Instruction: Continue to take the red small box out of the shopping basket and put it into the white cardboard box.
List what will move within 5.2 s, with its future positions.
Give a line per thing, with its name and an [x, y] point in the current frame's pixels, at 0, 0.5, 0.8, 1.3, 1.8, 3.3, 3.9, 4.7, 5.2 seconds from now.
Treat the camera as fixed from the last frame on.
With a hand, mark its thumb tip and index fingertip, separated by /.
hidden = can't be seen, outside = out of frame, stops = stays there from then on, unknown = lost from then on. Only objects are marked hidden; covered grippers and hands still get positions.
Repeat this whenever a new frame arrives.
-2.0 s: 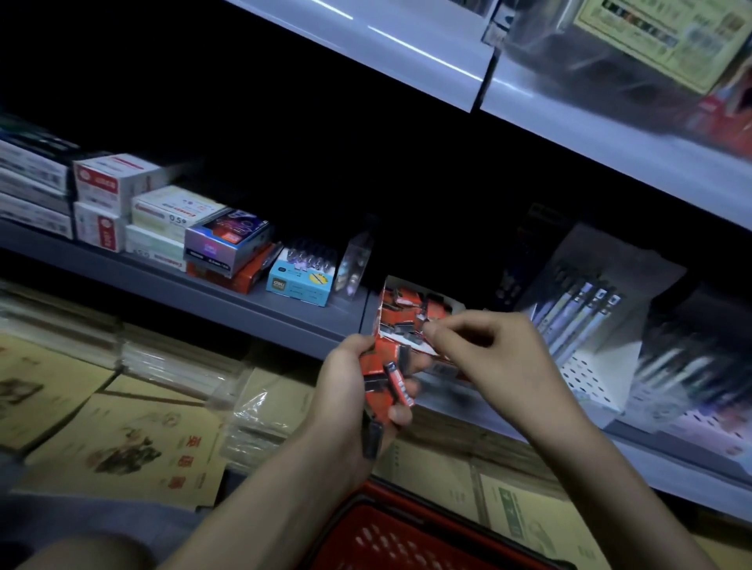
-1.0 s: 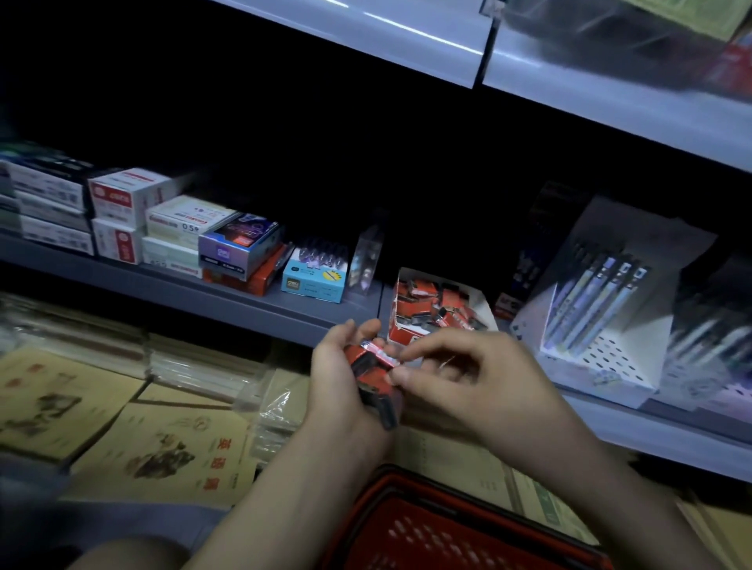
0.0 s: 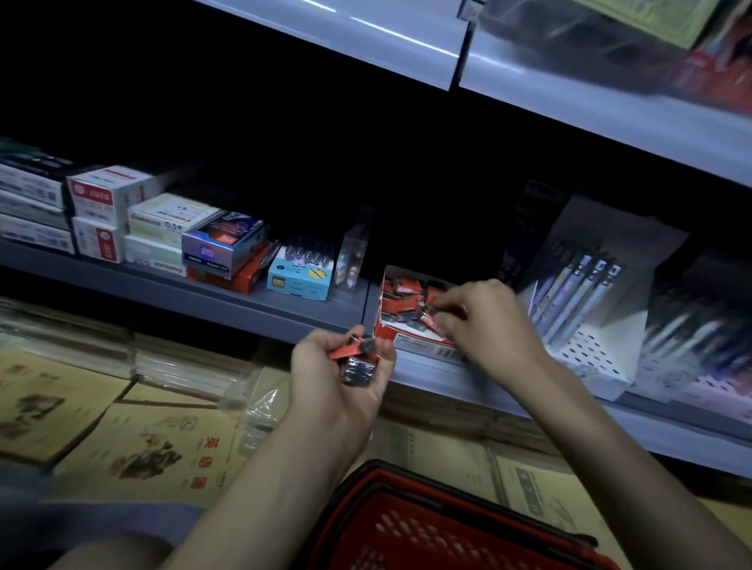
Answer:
red shopping basket: [447, 529] [447, 529] [447, 529] [447, 529] [447, 529] [447, 529] [447, 529] [447, 529] outside
bunch of small red boxes: [357, 360] [373, 370] [367, 366] [357, 370] [359, 362] hidden hidden hidden hidden
small red box: hidden hidden [375, 353] [378, 329] [419, 294] hidden hidden hidden hidden
small red box: hidden hidden hidden hidden hidden [375, 320] [412, 321] hidden hidden
left hand: [354, 334]/[372, 324] [364, 306]/[391, 333] [358, 340]/[391, 329] [373, 319]/[375, 322] [356, 354]/[367, 322] [380, 324]/[364, 300] [362, 325]/[367, 309] [481, 482]/[480, 431] outside/[389, 495]
right hand: [442, 311]/[436, 298] [377, 348]/[375, 333] [437, 286]/[436, 277] [406, 294]/[402, 299] [419, 300]/[412, 287] [421, 299]/[405, 296] [444, 335]/[418, 322] [529, 514]/[526, 429] outside

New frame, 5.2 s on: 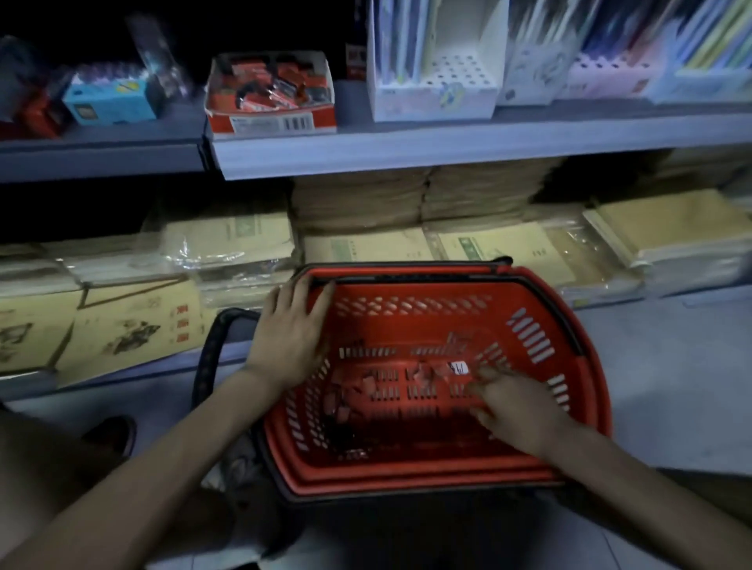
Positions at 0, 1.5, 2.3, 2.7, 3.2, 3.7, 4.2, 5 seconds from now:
red shopping basket: [429, 378] [445, 445] [445, 437] [447, 436] [448, 448] [439, 436] [432, 415] [261, 265]
bunch of small red boxes: hidden [337, 438] [334, 439] [335, 442] [341, 438] [376, 427] [391, 364] [301, 256]
left hand: [323, 345]/[322, 285] [333, 348]/[305, 334] [336, 332]/[311, 315] [336, 332]/[312, 315] [335, 341]/[311, 326] [334, 329]/[315, 311] [322, 315]/[311, 284] [290, 238]/[318, 243]
right hand: [472, 413]/[463, 390] [327, 449]/[334, 394] [329, 470]/[330, 406] [326, 472]/[328, 426] [325, 463]/[331, 434] [359, 426]/[364, 410] [382, 366]/[380, 338] [283, 269]/[265, 241]

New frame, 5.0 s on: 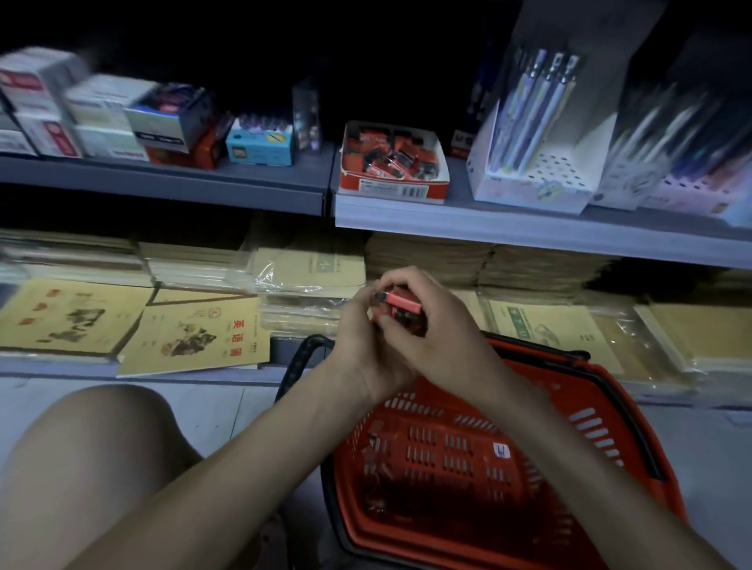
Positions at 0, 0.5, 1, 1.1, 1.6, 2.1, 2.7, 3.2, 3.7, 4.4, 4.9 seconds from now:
bunch of small red boxes: [401, 308] [370, 267] [327, 236] [326, 233] [324, 228] [353, 234] [350, 226] [356, 234] [342, 221] [356, 218] [361, 222]
small red box: hidden [381, 227] [367, 103] [363, 125] hidden hidden hidden hidden hidden hidden hidden
small red box: hidden hidden [329, 219] [329, 216] [330, 214] [363, 180] hidden hidden hidden hidden hidden
small red box: hidden hidden hidden hidden hidden hidden hidden [375, 185] [393, 136] [423, 142] hidden
left hand: [387, 288]/[417, 299] [348, 228]/[380, 223] [308, 201]/[333, 201] [308, 199]/[330, 197] [309, 197]/[333, 194] [348, 204]/[375, 203] [328, 198]/[370, 196] [331, 189]/[378, 205] [308, 189]/[360, 198] [350, 192]/[368, 193] [356, 152]/[374, 172]
right hand: [384, 318]/[377, 290] [384, 227]/[354, 221] [365, 98]/[371, 98] [358, 127]/[365, 118] [345, 225]/[323, 203] [391, 176]/[376, 171] [360, 174]/[357, 179] [396, 181]/[389, 206] [392, 122]/[389, 135] [423, 145]/[417, 132] [374, 174]/[371, 165]

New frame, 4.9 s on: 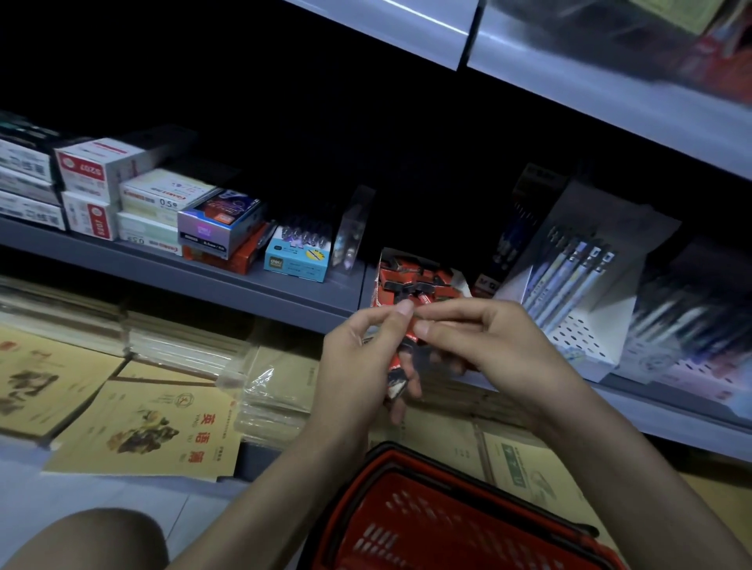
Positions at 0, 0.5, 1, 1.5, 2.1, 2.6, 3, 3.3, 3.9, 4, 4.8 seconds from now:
red shopping basket: [447, 519] [447, 519] [447, 519] [447, 519] [447, 519] [447, 519] [447, 519] [447, 519] [447, 519] [447, 519] outside
bunch of small red boxes: [397, 374] [383, 359] [401, 363] [400, 368] hidden hidden hidden hidden hidden hidden hidden
small red box: [412, 329] [423, 297] hidden hidden hidden hidden hidden hidden hidden hidden hidden
small red box: hidden hidden [407, 342] [452, 327] hidden hidden hidden hidden hidden hidden hidden
small red box: hidden hidden hidden hidden [410, 308] [424, 286] [403, 302] hidden hidden hidden hidden
left hand: [407, 305]/[418, 323] [373, 338]/[393, 329] [398, 317]/[397, 318] [387, 323]/[399, 323] [398, 305]/[393, 277] [379, 299]/[391, 290] [356, 309]/[370, 303] [389, 345]/[394, 323] [434, 519]/[431, 447] [419, 542]/[426, 467] [382, 555]/[355, 524]
right hand: [419, 326]/[415, 314] [433, 304]/[422, 290] [409, 338]/[395, 314] [464, 322]/[473, 297] [451, 310]/[441, 300] [434, 302]/[441, 280] [417, 309]/[392, 295] [442, 328]/[424, 296] [519, 566]/[529, 468] outside/[531, 506] outside

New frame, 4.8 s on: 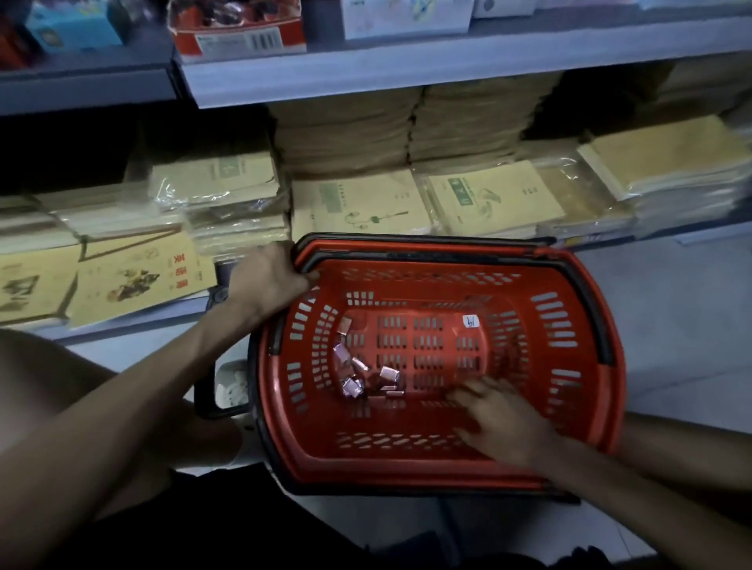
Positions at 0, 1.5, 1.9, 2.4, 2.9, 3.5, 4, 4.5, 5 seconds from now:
red shopping basket: [435, 364] [409, 348] [412, 346] [398, 328] [397, 298] [40, 83] stops
bunch of small red boxes: [358, 376] [351, 383] [364, 368] [369, 334] [350, 257] [258, 174] [187, 116] [181, 109] [158, 96]
small red box: hidden hidden hidden hidden hidden hidden [292, 152] [277, 59] [264, 32]
left hand: [320, 272]/[297, 265] [314, 281]/[281, 277] [312, 278]/[281, 271] [317, 252]/[287, 234] [305, 251]/[293, 232] [290, 147]/[325, 149] [254, 107]/[262, 97] [222, 103]/[237, 85] [200, 96]/[215, 73]
right hand: [452, 427]/[446, 396] [348, 388]/[340, 370] [368, 391]/[371, 374] [355, 349]/[369, 323] [349, 277]/[349, 257] [306, 215]/[275, 175] [256, 162]/[221, 123] [243, 60]/[266, 80] outside/[230, 35]

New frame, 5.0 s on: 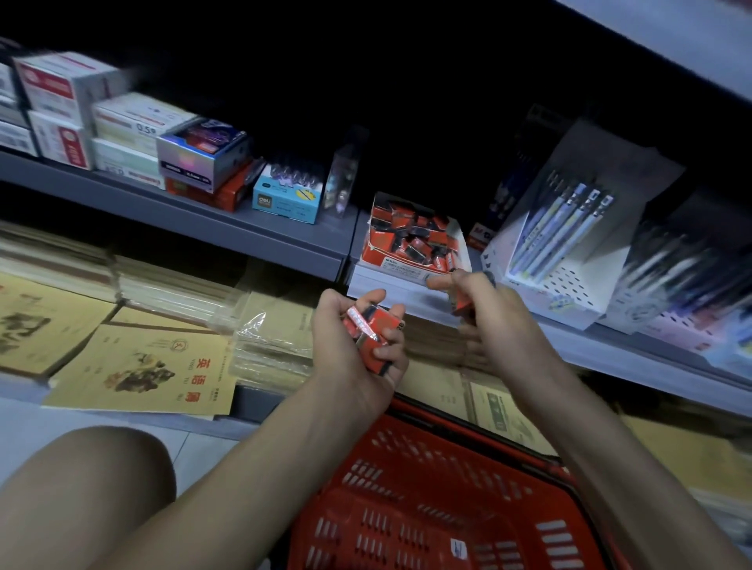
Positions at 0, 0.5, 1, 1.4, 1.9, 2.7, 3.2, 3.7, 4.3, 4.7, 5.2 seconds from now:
bunch of small red boxes: [372, 335] [373, 318] [376, 326] [370, 319] [371, 309] [352, 318] [371, 313] [365, 318] [390, 312] [384, 321] [395, 285]
small red box: [461, 300] [422, 251] hidden hidden hidden hidden hidden hidden hidden hidden hidden
small red box: hidden hidden [409, 277] [417, 222] [423, 219] stops
small red box: hidden hidden hidden hidden [378, 289] [447, 240] hidden hidden hidden hidden hidden
small red box: hidden hidden hidden hidden hidden hidden [377, 290] [405, 234] hidden hidden hidden
small red box: hidden hidden hidden hidden hidden hidden hidden hidden [404, 292] [427, 257] [443, 250]
left hand: [369, 305]/[392, 295] [370, 286]/[400, 288] [378, 274]/[411, 291] [365, 265]/[401, 282] [360, 249]/[399, 278] [331, 273]/[376, 291] [368, 283]/[383, 277] [366, 281]/[379, 281] [402, 271]/[418, 273] [382, 261]/[416, 267] [406, 272]/[399, 251]
right hand: [459, 268]/[427, 284] [433, 253]/[435, 253] [423, 283]/[419, 283] [436, 223]/[422, 214] [381, 304]/[383, 283] [467, 242]/[447, 230] [368, 297]/[379, 288] [406, 245]/[402, 246] [420, 296]/[416, 287] [440, 253]/[451, 249] [465, 253]/[447, 244]

